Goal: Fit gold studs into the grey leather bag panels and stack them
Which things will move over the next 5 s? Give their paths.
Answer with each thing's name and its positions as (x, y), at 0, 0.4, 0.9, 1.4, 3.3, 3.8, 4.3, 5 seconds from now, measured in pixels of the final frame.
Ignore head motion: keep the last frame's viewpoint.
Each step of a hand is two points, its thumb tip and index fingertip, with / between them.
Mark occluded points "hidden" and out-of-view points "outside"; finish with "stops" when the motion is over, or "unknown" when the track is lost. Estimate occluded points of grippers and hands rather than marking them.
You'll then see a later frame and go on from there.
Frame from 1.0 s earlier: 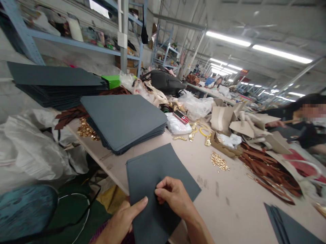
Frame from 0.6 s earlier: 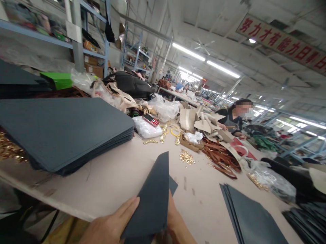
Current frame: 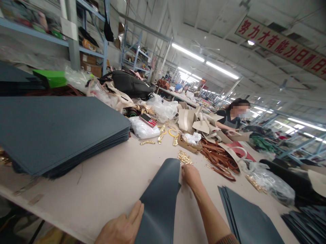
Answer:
grey leather panel: (153, 209) (157, 211) (151, 215) (150, 213) (247, 215) stops
handful of gold studs: hidden hidden hidden hidden (127, 232) (89, 222) (46, 210) hidden
right hand: (186, 169)/(183, 170) (191, 165)/(189, 166) (144, 209)/(140, 215) (143, 208)/(140, 211) unknown

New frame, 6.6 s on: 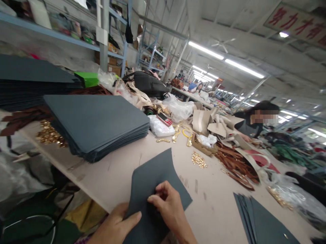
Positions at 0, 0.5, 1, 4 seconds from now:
grey leather panel: (157, 193) (169, 193) (170, 195) (268, 222)
left hand: (140, 209)/(146, 204) (133, 218)/(157, 198) (134, 228)/(157, 200) (147, 216)/(153, 187)
right hand: (150, 198)/(156, 194) (197, 171)/(193, 166) (195, 165)/(194, 164) (213, 222)/(211, 214)

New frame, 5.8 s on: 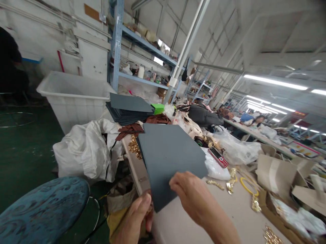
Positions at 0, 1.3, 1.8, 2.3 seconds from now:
grey leather panel: (168, 159) outside outside outside
left hand: (151, 195)/(159, 200) outside outside outside
right hand: (175, 179)/(171, 187) outside outside outside

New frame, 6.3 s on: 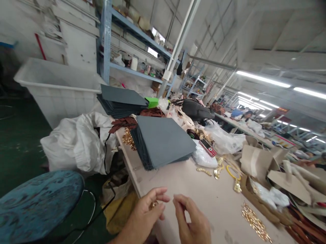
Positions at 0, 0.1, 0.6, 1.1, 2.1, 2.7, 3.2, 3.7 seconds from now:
grey leather panel: (164, 138) (164, 138) (164, 141) (176, 207) (215, 243) (213, 241) (211, 240) outside
left hand: (164, 202)/(167, 190) (159, 192)/(162, 185) (146, 176)/(153, 177) (170, 214)/(168, 235) outside/(199, 229) unknown
right hand: (176, 204)/(172, 202) (173, 194)/(169, 188) (166, 174)/(162, 169) (192, 236)/(189, 236) unknown

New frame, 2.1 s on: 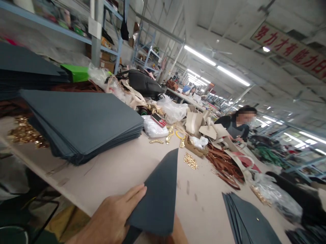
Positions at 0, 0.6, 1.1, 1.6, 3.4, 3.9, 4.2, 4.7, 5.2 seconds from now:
grey leather panel: (158, 197) (157, 195) (157, 194) (154, 201) (169, 214) (215, 227) (263, 242) (263, 242) hidden
handful of gold studs: hidden hidden hidden hidden hidden (137, 218) (134, 227) hidden hidden

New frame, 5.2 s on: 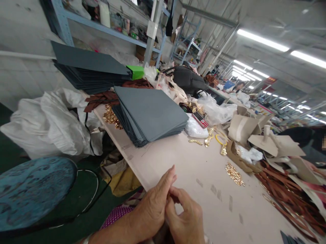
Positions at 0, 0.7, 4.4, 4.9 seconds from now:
left hand: (168, 197)/(173, 171) (152, 171)/(155, 161) unknown
right hand: (171, 199)/(164, 190) (167, 171)/(162, 169) (239, 182)/(233, 177) (234, 179)/(229, 179)

